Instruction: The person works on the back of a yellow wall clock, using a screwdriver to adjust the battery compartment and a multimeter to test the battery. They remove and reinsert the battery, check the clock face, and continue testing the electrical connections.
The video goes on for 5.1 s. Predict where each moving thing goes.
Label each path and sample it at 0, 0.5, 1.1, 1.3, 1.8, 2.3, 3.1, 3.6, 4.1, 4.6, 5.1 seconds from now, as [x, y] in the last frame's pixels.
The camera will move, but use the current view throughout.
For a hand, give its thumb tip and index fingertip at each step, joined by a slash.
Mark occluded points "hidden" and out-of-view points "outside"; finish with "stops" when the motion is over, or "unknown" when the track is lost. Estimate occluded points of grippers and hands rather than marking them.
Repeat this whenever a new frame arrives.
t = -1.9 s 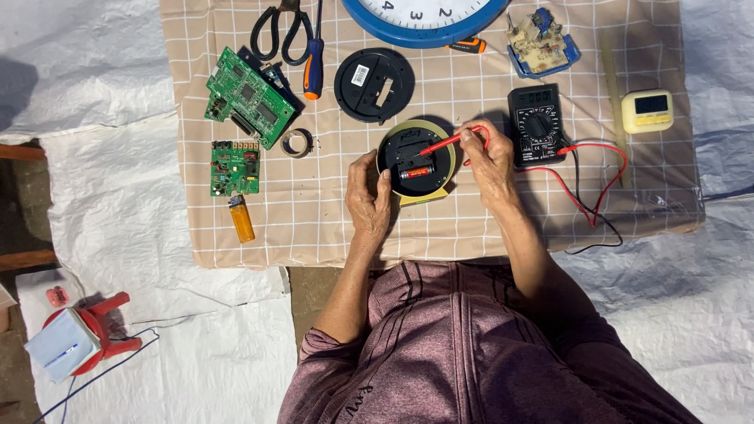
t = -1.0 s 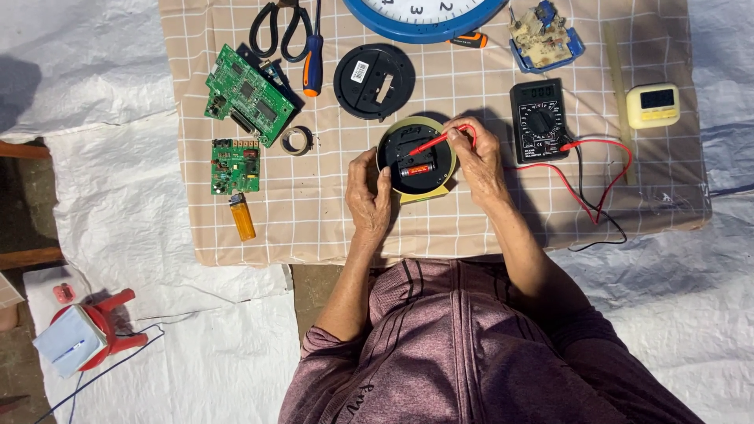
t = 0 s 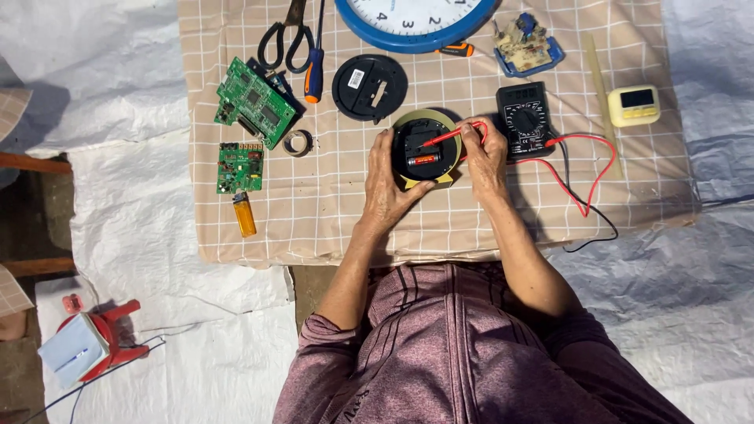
red multimeter probe: [448, 135] [460, 146] [453, 148] [450, 149] [456, 148] stops
left hand: [436, 185]/[394, 130] [439, 198]/[402, 133] [438, 203]/[404, 138] stops
right hand: [465, 129]/[457, 129] [478, 134]/[470, 134] [470, 139]/[466, 141] [466, 140]/[464, 143] [473, 137]/[469, 139] [473, 136]/[467, 138] [473, 139]/[467, 141] [476, 137]/[468, 140] stops

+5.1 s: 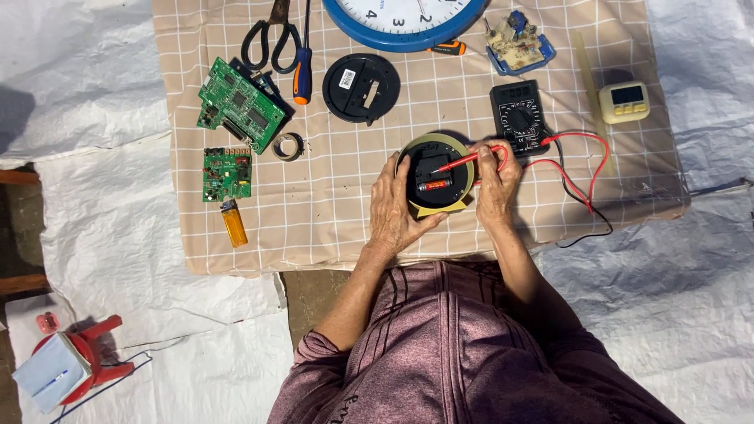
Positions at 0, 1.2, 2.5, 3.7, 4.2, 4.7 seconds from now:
right hand: [483, 148]/[477, 151] [478, 145]/[472, 151] [464, 148]/[466, 149] [464, 151]/[460, 156] stops

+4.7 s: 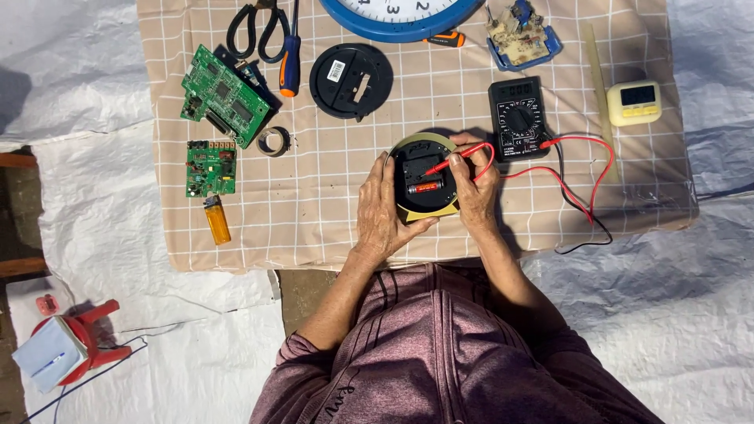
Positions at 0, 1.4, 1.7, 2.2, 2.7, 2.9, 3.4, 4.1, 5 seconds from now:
left hand: [439, 220]/[393, 157] [438, 217]/[394, 157] [439, 218]/[394, 158] [438, 216]/[394, 156] [439, 216]/[395, 157] [438, 217]/[395, 157] [440, 216]/[395, 156] [440, 216]/[395, 154] [438, 204]/[408, 156]
right hand: [452, 154]/[447, 160] [453, 156]/[448, 163] [451, 157]/[447, 163] [452, 152]/[448, 156] [462, 149]/[455, 154] [457, 152]/[452, 156] [464, 152]/[457, 155] stops

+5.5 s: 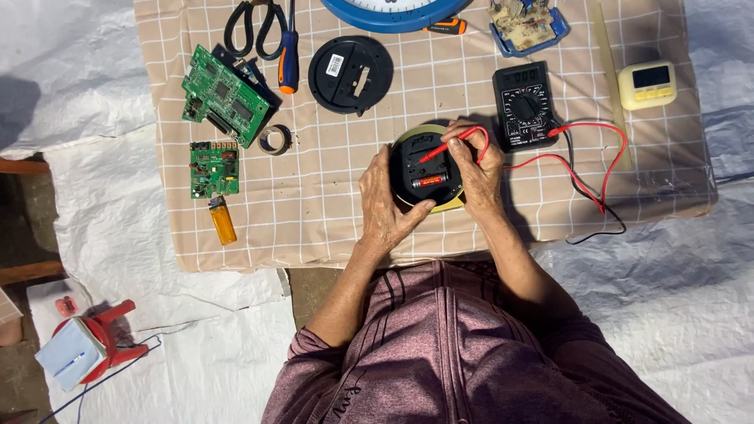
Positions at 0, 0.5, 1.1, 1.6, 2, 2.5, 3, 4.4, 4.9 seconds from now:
red multimeter probe: [443, 147] [438, 150] [438, 150] [439, 151] [449, 147] [468, 143] [479, 150] [470, 150] [468, 151]
right hand: [448, 139]/[442, 141] [441, 141]/[444, 142] [440, 142]/[444, 142] [450, 142]/[452, 142] [468, 136]/[464, 139] [495, 133]/[491, 135] [508, 141]/[505, 141] [495, 140]/[492, 141] [490, 141]/[488, 143]

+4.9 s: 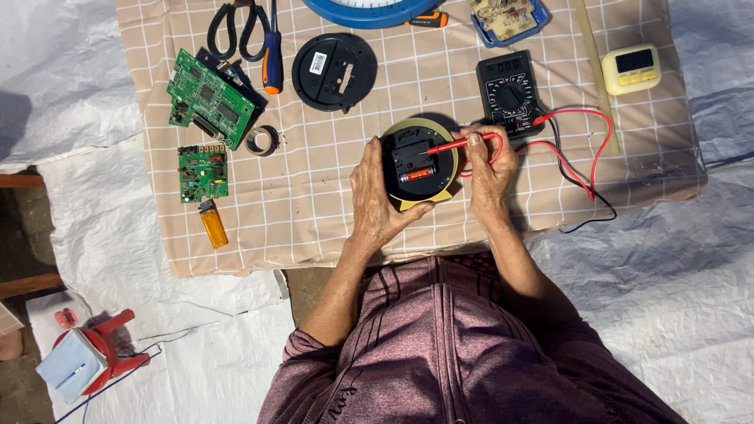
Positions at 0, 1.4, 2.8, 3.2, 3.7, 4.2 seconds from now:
small yellow round clock: [418, 160] [396, 142] stops
red multimeter probe: [452, 145] [425, 126] [425, 140] stops
left hand: [435, 206]/[379, 141] [417, 187]/[362, 119] [414, 185]/[363, 121] [415, 188]/[359, 121] stops
right hand: [474, 134]/[472, 136] [451, 115]/[448, 116] [451, 126]/[447, 129] stops

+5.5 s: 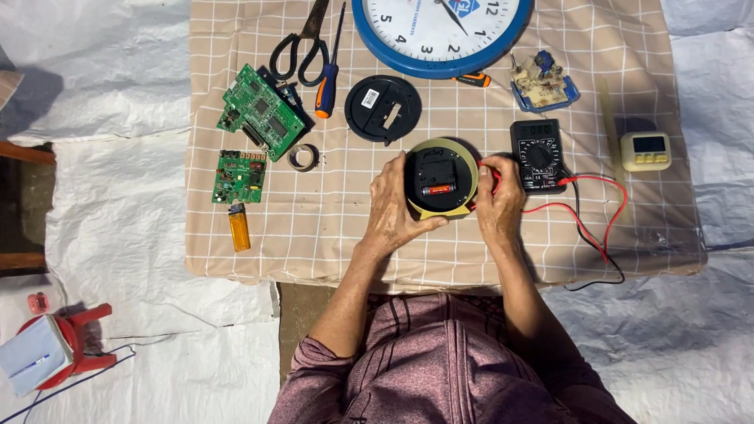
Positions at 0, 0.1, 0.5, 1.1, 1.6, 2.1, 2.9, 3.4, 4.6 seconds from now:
small yellow round clock: [441, 178] [441, 178] [442, 178] [435, 188] [426, 191] [436, 206] [437, 218] [438, 223] [442, 226]
red multimeter probe: [494, 174] [492, 171] [486, 158] [481, 145] stops
left hand: [448, 223]/[406, 150] [449, 223]/[404, 152] [451, 222]/[407, 159] [424, 200]/[403, 171] [419, 202]/[402, 176] [423, 226]/[401, 186] [422, 229]/[408, 195] [416, 234]/[406, 213] [416, 231]/[409, 217]
right hand: [485, 169]/[485, 161] [480, 170]/[482, 161] [472, 171]/[477, 168] [468, 167]/[470, 166] [463, 181]/[461, 165] [482, 209]/[480, 182] [482, 230]/[485, 202] [484, 237]/[475, 200] [489, 229]/[482, 200]

